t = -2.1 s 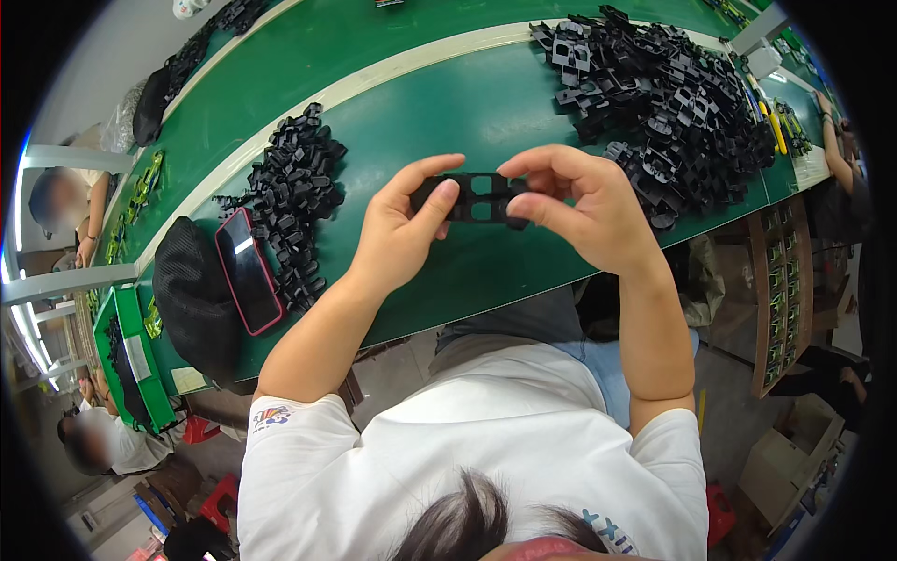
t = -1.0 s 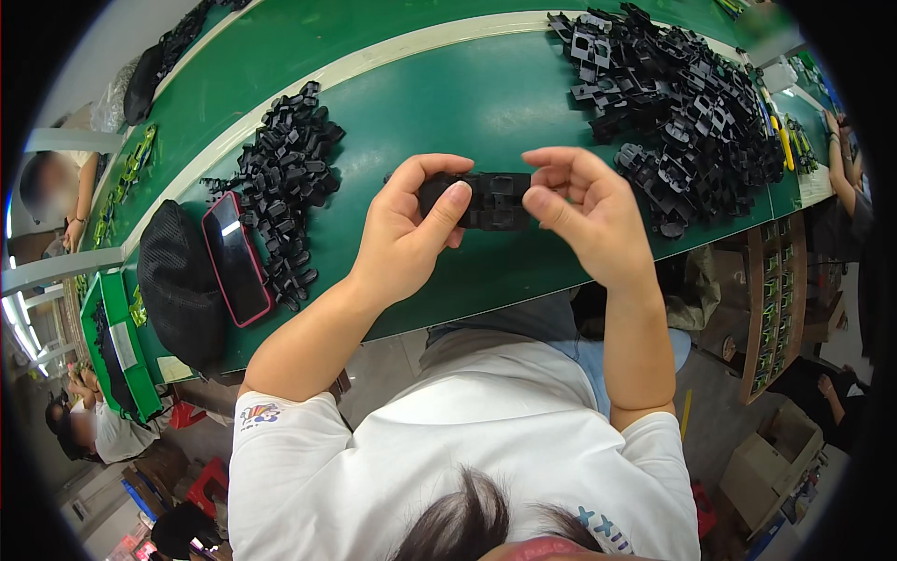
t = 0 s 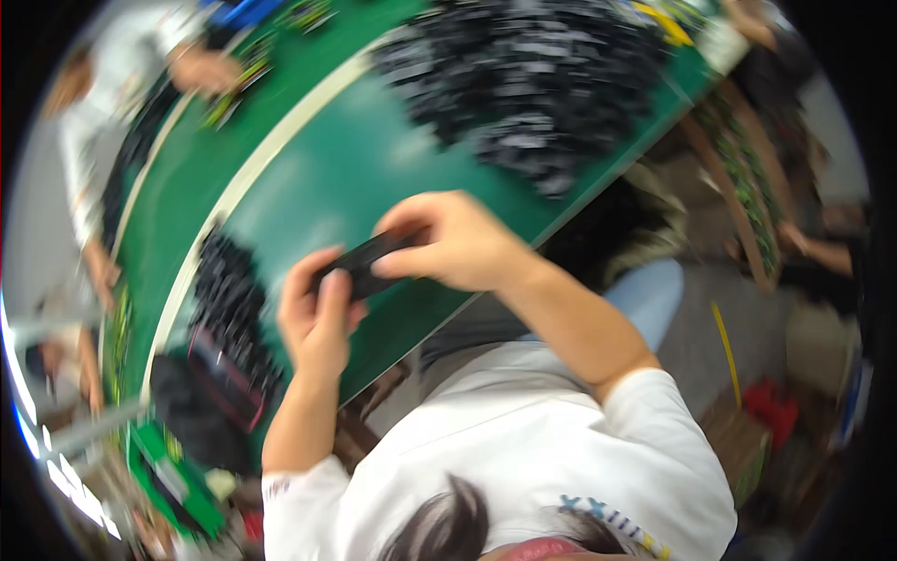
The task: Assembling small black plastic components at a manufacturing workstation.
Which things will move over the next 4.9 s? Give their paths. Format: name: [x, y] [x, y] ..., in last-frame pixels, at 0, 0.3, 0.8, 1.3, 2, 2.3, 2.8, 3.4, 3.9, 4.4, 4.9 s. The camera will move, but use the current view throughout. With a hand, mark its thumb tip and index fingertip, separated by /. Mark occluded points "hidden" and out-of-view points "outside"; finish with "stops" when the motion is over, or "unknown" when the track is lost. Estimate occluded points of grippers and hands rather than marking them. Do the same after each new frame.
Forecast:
black plastic chassis plate: [367, 265] [359, 275] [369, 278] [365, 267] [216, 185] [139, 171] [145, 162] [183, 194] [328, 297] [247, 230] [319, 254]
small black twin-seat piece: [366, 269] [367, 271] [376, 275] [373, 263] [220, 177] hidden hidden hidden hidden hidden hidden
small black twin-seat piece: hidden hidden [298, 279] [298, 279] [298, 279] [298, 279] [298, 279] [298, 279] [300, 279] [301, 280] [325, 251]
left hand: [336, 271]/[333, 250] [332, 274]/[336, 257] [351, 283]/[344, 260] [343, 271]/[341, 251] [239, 227]/[206, 200] [149, 174]/[132, 186] [151, 157]/[131, 184] [272, 210]/[260, 176] [283, 219]/[317, 206] [209, 245]/[229, 234] [302, 245]/[308, 236]
right hand: [384, 269]/[377, 242] [383, 266]/[381, 243] [375, 276]/[388, 249] [385, 253]/[391, 235] [392, 212]/[391, 200] [396, 260]/[396, 240] [395, 252]/[398, 243] [482, 87]/[478, 86] [337, 242]/[318, 233] [323, 279]/[320, 265] [341, 237]/[349, 232]

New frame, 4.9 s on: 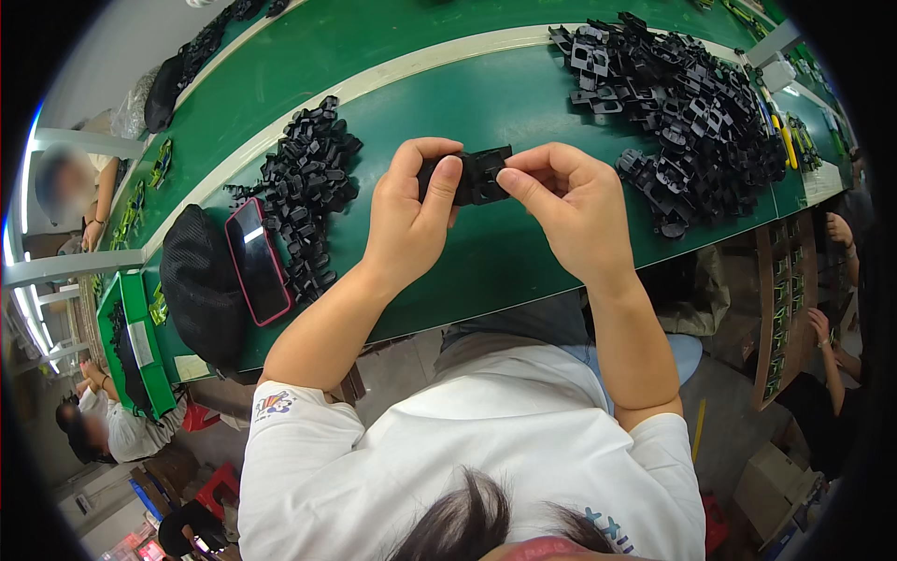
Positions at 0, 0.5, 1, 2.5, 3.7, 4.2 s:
black plastic chassis plate: [465, 177] [487, 194] [491, 201] [463, 185] [278, 33] [261, 19]
small black twin-seat piece: [486, 177] [492, 194] [498, 200] hidden hidden hidden
left hand: [453, 159]/[456, 156] [467, 171]/[474, 170] [475, 181]/[478, 178] [424, 161]/[426, 156] [288, 47]/[259, 41] [279, 18]/[244, 29]
right hand: [504, 174]/[507, 173] [509, 178]/[519, 155] [511, 184]/[517, 171] [489, 206]/[502, 177] [507, 219]/[515, 216] [506, 212]/[516, 215]

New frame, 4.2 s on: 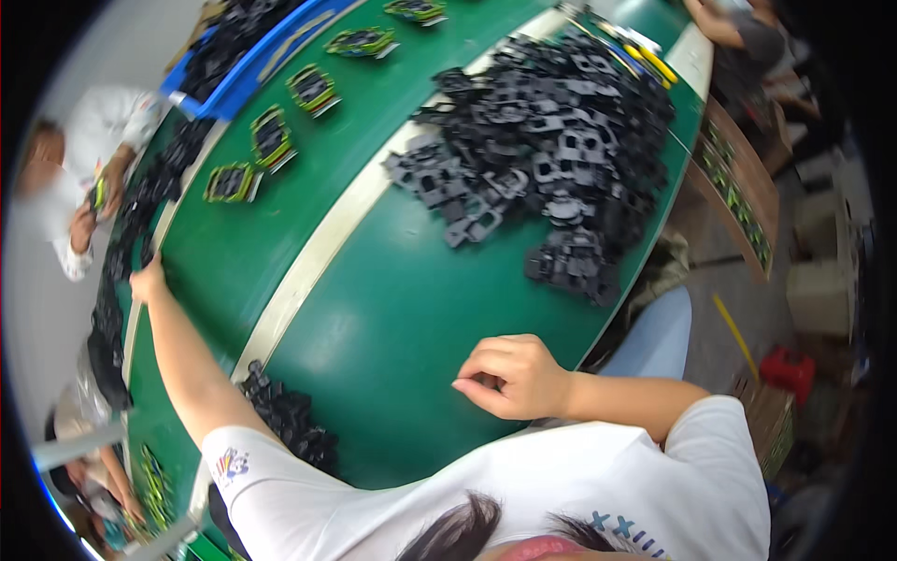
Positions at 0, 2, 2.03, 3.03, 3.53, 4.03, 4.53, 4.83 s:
black plastic chassis plate: [147, 255] [569, 289] [535, 310] [292, 382] [360, 371] [429, 363] [455, 381] [456, 374]
bunch of small black seat pieces: hidden hidden hidden [378, 401] [405, 382] stops
left hand: [160, 247]/[139, 272] [565, 312]/[545, 268] [549, 318]/[537, 279] [293, 393]/[281, 380] [349, 390]/[331, 366] [393, 382]/[400, 350] [436, 395]/[433, 361] [452, 391]/[439, 361]
right hand: [464, 381]/[473, 378] [555, 336]/[592, 308] [540, 358]/[576, 330] [391, 401]/[356, 345] [496, 406]/[487, 376] [475, 386]/[485, 365] [474, 397]/[474, 379] [472, 390]/[478, 356]

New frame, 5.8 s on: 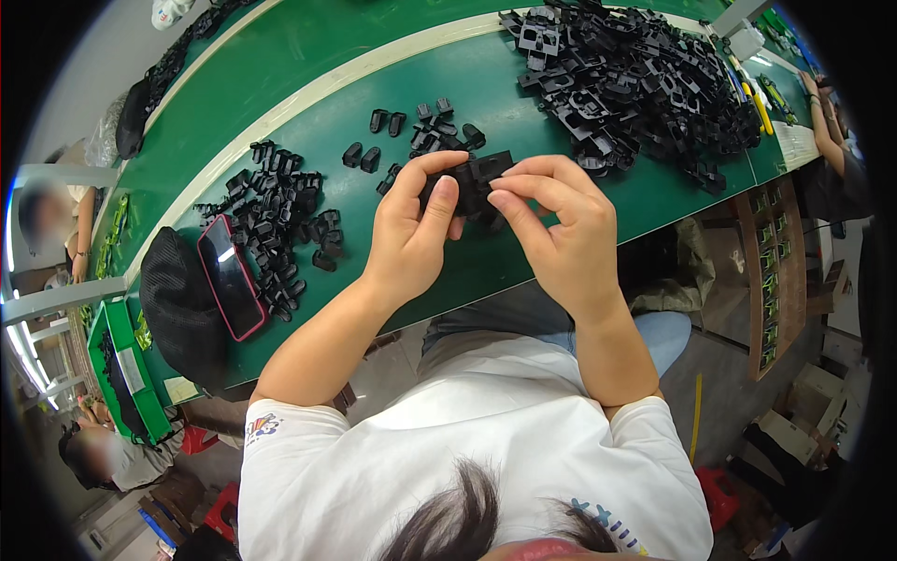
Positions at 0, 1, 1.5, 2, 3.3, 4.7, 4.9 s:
black plastic chassis plate: [468, 184] [497, 201] [502, 198] [260, 9] outside hidden hidden
small black twin-seat piece: [482, 185] [497, 202] [495, 196] hidden hidden hidden hidden
left hand: [451, 181]/[463, 164] [478, 217]/[478, 174] [488, 231]/[472, 168] [268, 17]/[242, 28] [476, 208]/[477, 172] [384, 125]/[386, 114] [386, 132]/[388, 121]
right hand: [498, 198]/[510, 180] [509, 195]/[517, 177] [522, 170]/[519, 169] [531, 210]/[538, 190] [571, 99]/[590, 86] [510, 222]/[492, 190] [529, 212]/[517, 180]

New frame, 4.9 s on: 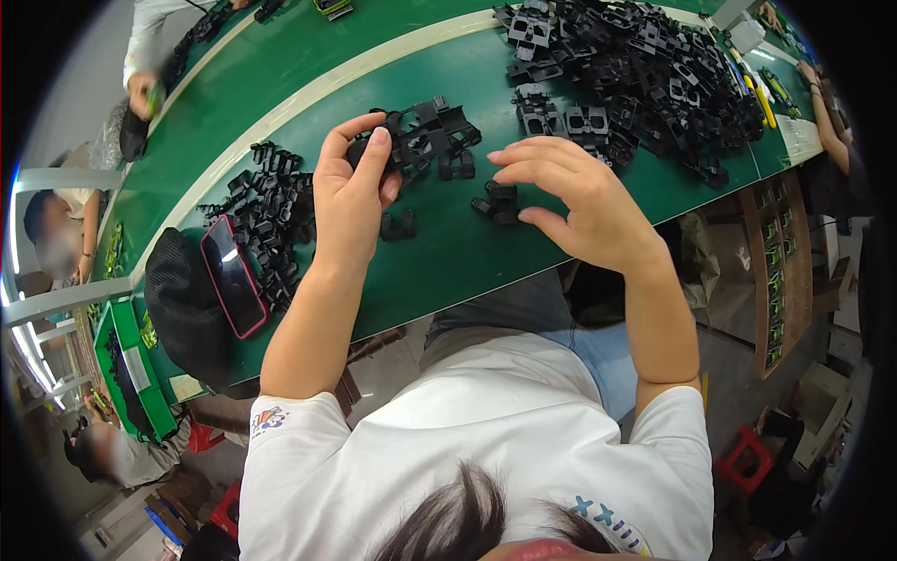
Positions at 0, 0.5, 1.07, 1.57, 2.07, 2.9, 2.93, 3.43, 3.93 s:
black plastic chassis plate: [416, 140] [452, 161] [481, 196] [500, 207] [491, 207] [496, 213] [496, 213] [496, 212] [508, 217]
small black twin-seat piece: [502, 196] [529, 174] [499, 194] [505, 206] [497, 205] [503, 211] [503, 211] [504, 210] [517, 215]
left hand: [381, 131]/[384, 121] [399, 145]/[418, 132] [441, 168]/[456, 150] [443, 168]/[466, 150] [457, 191]/[465, 155] [468, 207]/[474, 174] [471, 210]/[474, 174] [490, 223]/[476, 170] [471, 198]/[486, 193]
right hand: [526, 208]/[511, 176] [535, 202]/[538, 154] [510, 220]/[498, 158] [508, 242]/[498, 170] [520, 210]/[526, 180] [515, 224]/[522, 193] [515, 224]/[522, 193] [522, 211]/[525, 191] [546, 208]/[540, 195]

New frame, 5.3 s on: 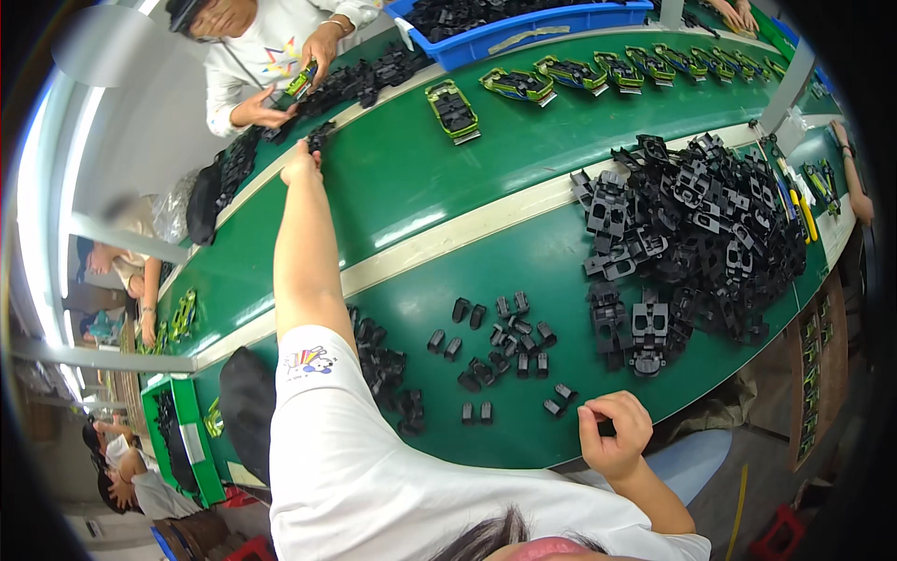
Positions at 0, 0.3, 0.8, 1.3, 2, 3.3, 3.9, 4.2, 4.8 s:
black plastic chassis plate: [607, 323] [607, 323] [607, 323] [531, 356] [544, 390] [553, 404] [562, 411] [559, 404] [568, 404]
small black twin-seat piece: [559, 400] [559, 400] [559, 400] [559, 400] [568, 414] [567, 417] [571, 416] [569, 412] [581, 414]
left hand: [301, 137]/[304, 149] [285, 137]/[289, 147] [482, 303]/[485, 283] [508, 346]/[515, 329] [538, 381]/[542, 363] [543, 404]/[550, 376] [558, 427]/[553, 399] [568, 429]/[554, 387] [546, 402]/[556, 385]
right hand: [586, 405]/[593, 406] [579, 404]/[587, 403] [582, 352]/[611, 327] [555, 416]/[584, 379] [568, 420]/[566, 389] [570, 436]/[586, 420] [570, 423]/[583, 395] [584, 414]/[584, 394] [605, 407]/[598, 393]

